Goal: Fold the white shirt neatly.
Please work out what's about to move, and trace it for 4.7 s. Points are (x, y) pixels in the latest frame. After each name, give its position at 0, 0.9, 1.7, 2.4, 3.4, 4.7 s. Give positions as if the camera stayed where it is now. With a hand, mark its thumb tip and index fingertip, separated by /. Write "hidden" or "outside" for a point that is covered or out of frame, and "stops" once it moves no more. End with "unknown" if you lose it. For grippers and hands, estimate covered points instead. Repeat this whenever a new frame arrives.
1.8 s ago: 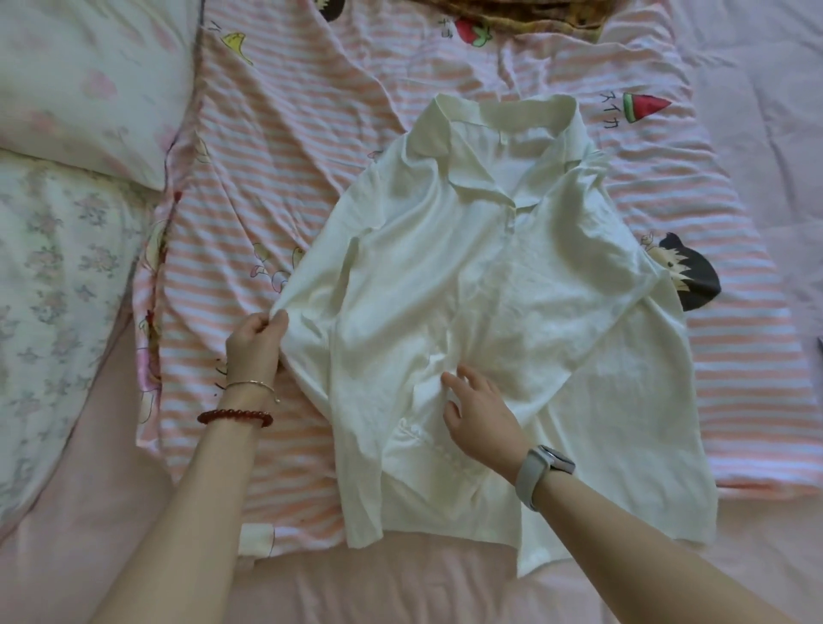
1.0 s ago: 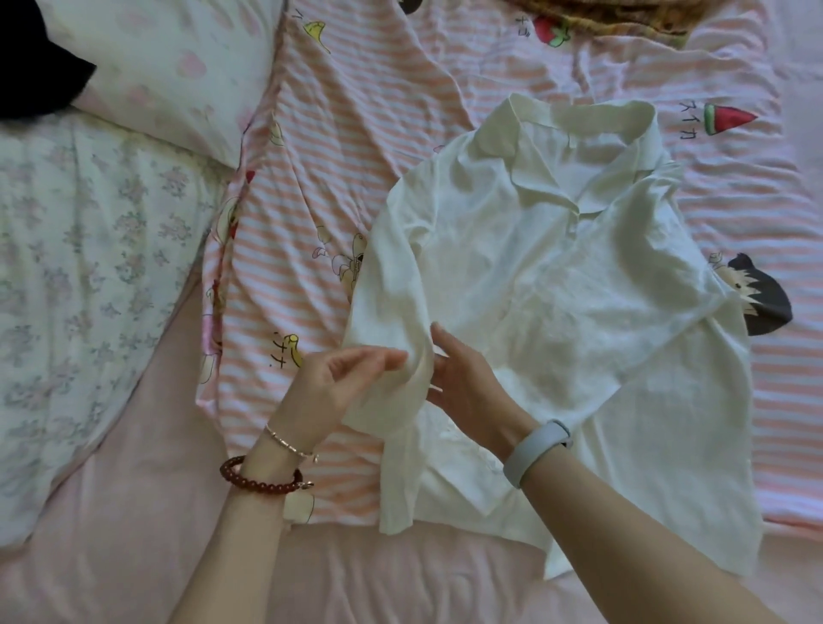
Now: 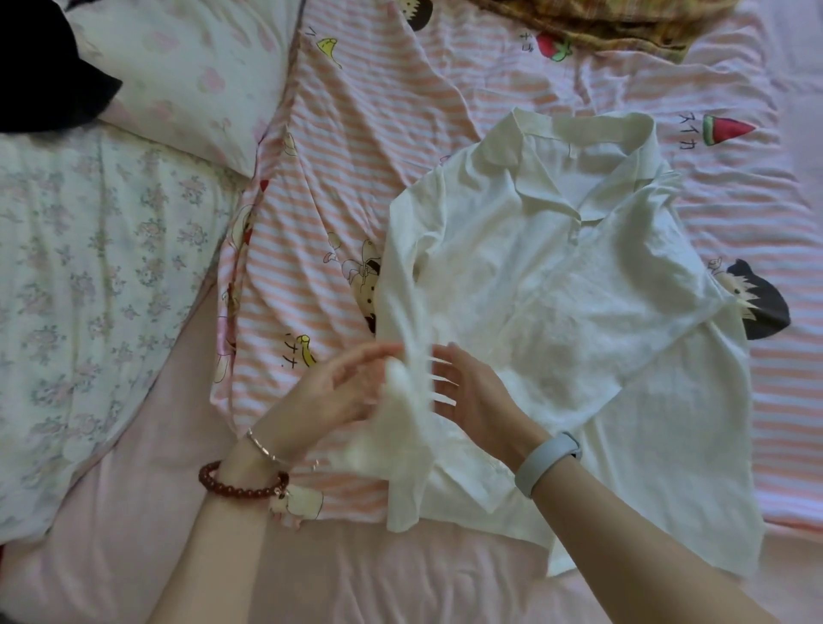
white satin shirt: (566, 335) (571, 339) (573, 343) (586, 319) (577, 342) (571, 344)
left hand: (399, 362)/(403, 355) (479, 279)/(490, 276) (528, 255)/(525, 228) (465, 391)/(434, 359) (383, 457)/(388, 453) (354, 458)/(353, 453)
right hand: (439, 347)/(417, 354) (588, 376)/(582, 390) (732, 400)/(725, 403) (597, 400)/(583, 374) (556, 476)/(556, 481) (586, 519)/(582, 515)

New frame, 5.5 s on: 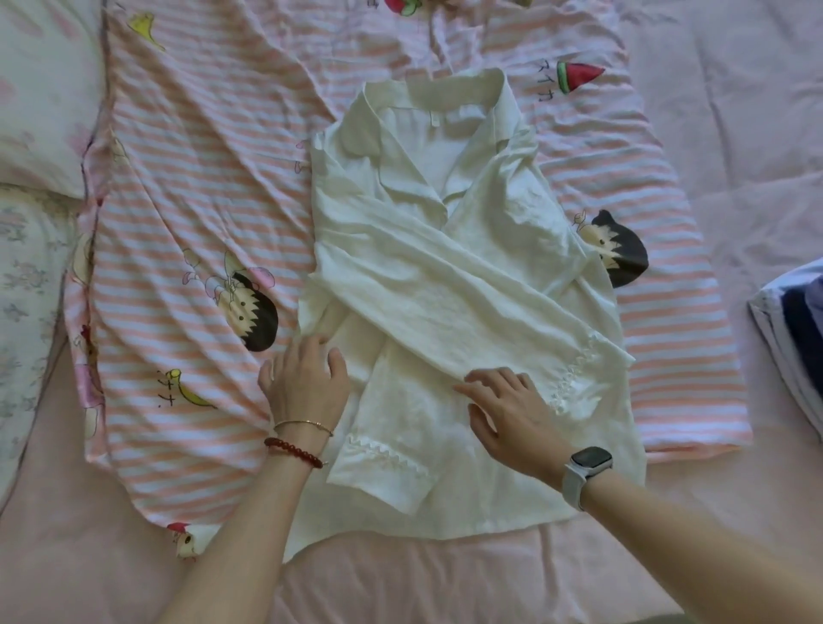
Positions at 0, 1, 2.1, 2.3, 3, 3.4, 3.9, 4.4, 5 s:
white satin shirt: (457, 315) (442, 269) (459, 393) (449, 387) (455, 396) (445, 264) (444, 237) (436, 248) (431, 250)
left hand: (329, 347)/(323, 335) (340, 92)/(337, 101) (364, 296)/(351, 261) (326, 291)/(322, 279) (337, 317)/(333, 302) (296, 124)/(285, 113) (293, 286)/(310, 272) (402, 236)/(392, 202) (375, 229)/(348, 190)
right hand: (474, 410)/(460, 390) (516, 85)/(513, 72) (527, 290)/(522, 251) (540, 276)/(537, 246) (560, 271)/(558, 263) (602, 97)/(601, 86) (590, 256)/(587, 242) (476, 226)/(467, 195) (602, 210)/(607, 209)

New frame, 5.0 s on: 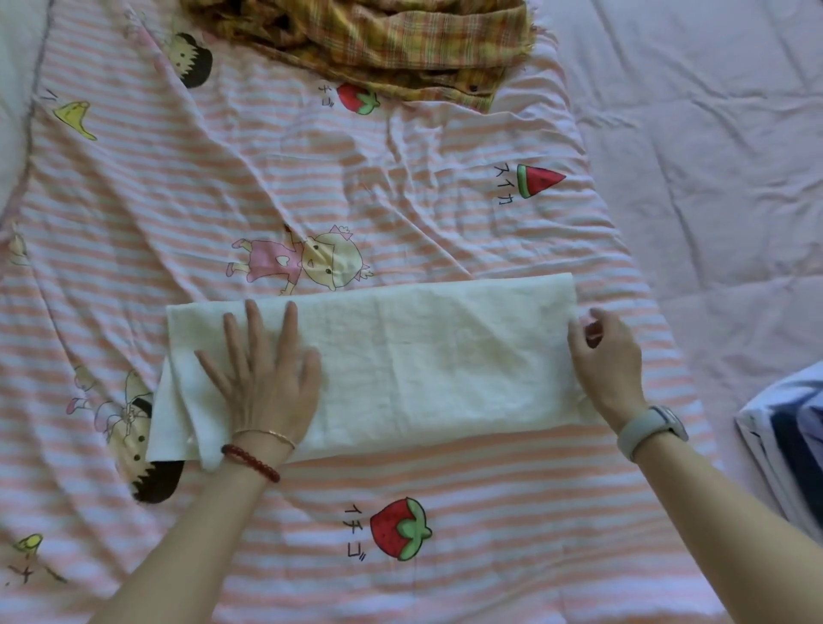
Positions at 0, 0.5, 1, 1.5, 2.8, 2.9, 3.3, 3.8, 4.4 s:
white satin shirt: (379, 369) (386, 362) (283, 406) (260, 375) outside outside outside outside outside
left hand: (311, 349)/(282, 301) (385, 388)/(377, 342) (167, 393)/(204, 382) (155, 373)/(168, 375) outside outside outside outside outside
right hand: (571, 324)/(577, 322) (554, 336)/(541, 321) (213, 345)/(208, 308) (315, 373)/(308, 330) outside outside outside outside outside

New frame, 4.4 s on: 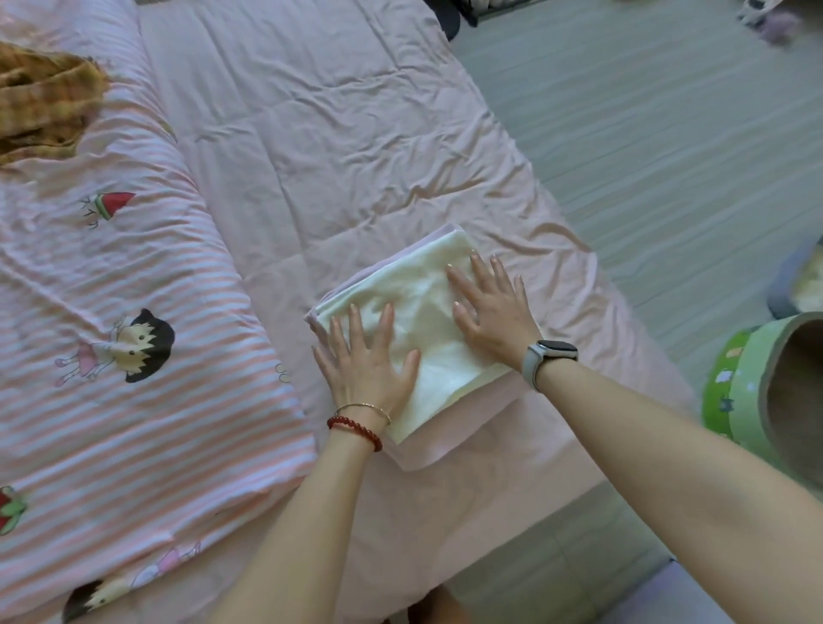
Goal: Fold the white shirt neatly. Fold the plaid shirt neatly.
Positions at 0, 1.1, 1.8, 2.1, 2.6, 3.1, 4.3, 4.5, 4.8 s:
white satin shirt: (422, 328) (453, 332) stops
yellow plaid shirt: (45, 100) (45, 100) (45, 100) (45, 100) (45, 100) (45, 100) (45, 100) (45, 100) outside
left hand: (414, 345)/(384, 299) (812, 281)/(780, 250) (714, 12)/outside outside outside outside outside outside outside
right hand: (454, 302)/(447, 261) outside outside outside outside outside outside outside outside

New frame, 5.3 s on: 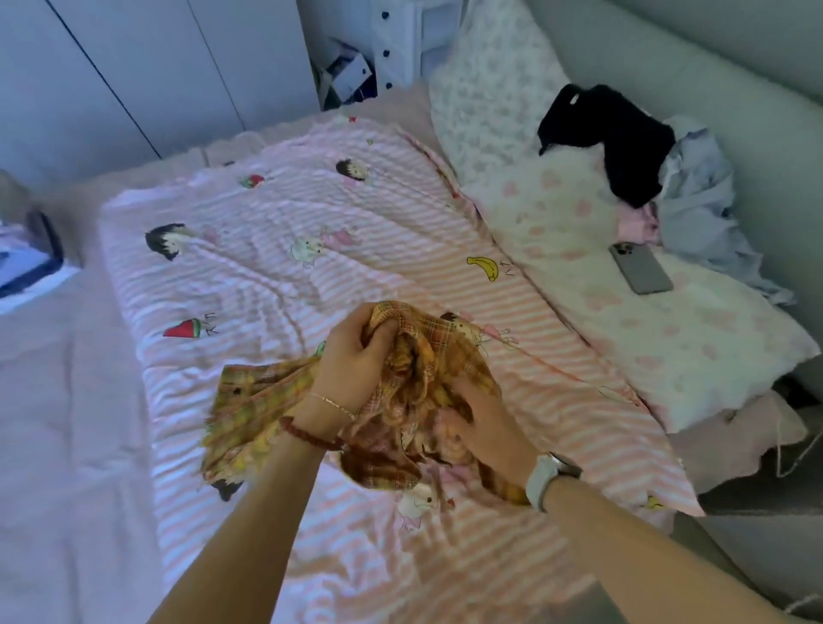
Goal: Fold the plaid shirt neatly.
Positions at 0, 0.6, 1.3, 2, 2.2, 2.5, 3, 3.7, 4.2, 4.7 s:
yellow plaid shirt: (392, 399) (481, 303) (426, 212) (392, 149) (394, 76) outside (438, 36) (269, 154) (292, 314) (330, 372)
left hand: (392, 318)/(396, 330) (462, 86)/(491, 93) (328, 177)/(294, 193) outside unknown
right hand: (438, 407)/(441, 372) (555, 147)/(548, 4) outside outside unknown

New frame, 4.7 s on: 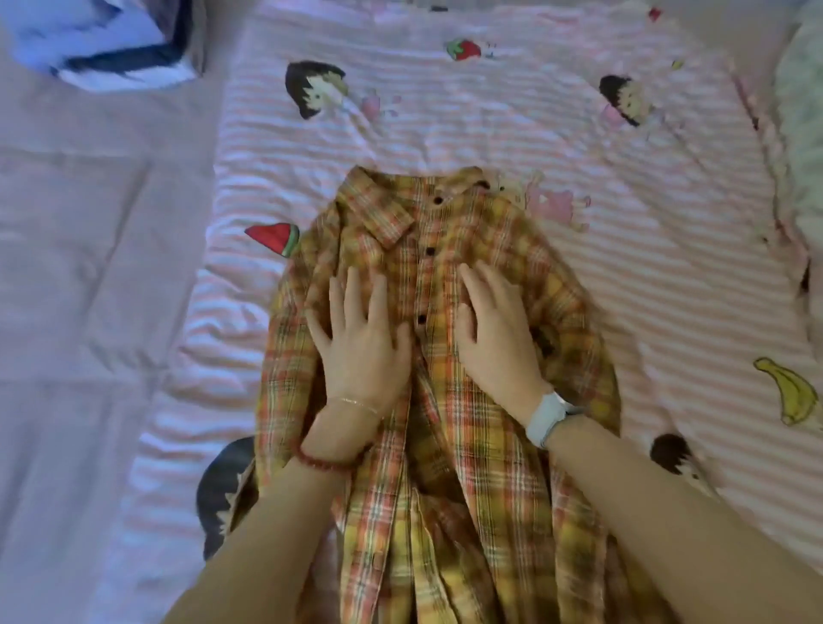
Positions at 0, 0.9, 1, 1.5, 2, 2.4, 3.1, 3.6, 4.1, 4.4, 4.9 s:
yellow plaid shirt: (437, 412) (450, 554) (453, 585) outside (455, 551) (446, 566) outside (389, 583) (396, 547) outside (401, 588)
left hand: (402, 319)/(378, 272) outside outside outside outside outside outside outside outside outside outside
right hand: (461, 301)/(464, 262) outside outside outside outside outside outside outside outside outside outside

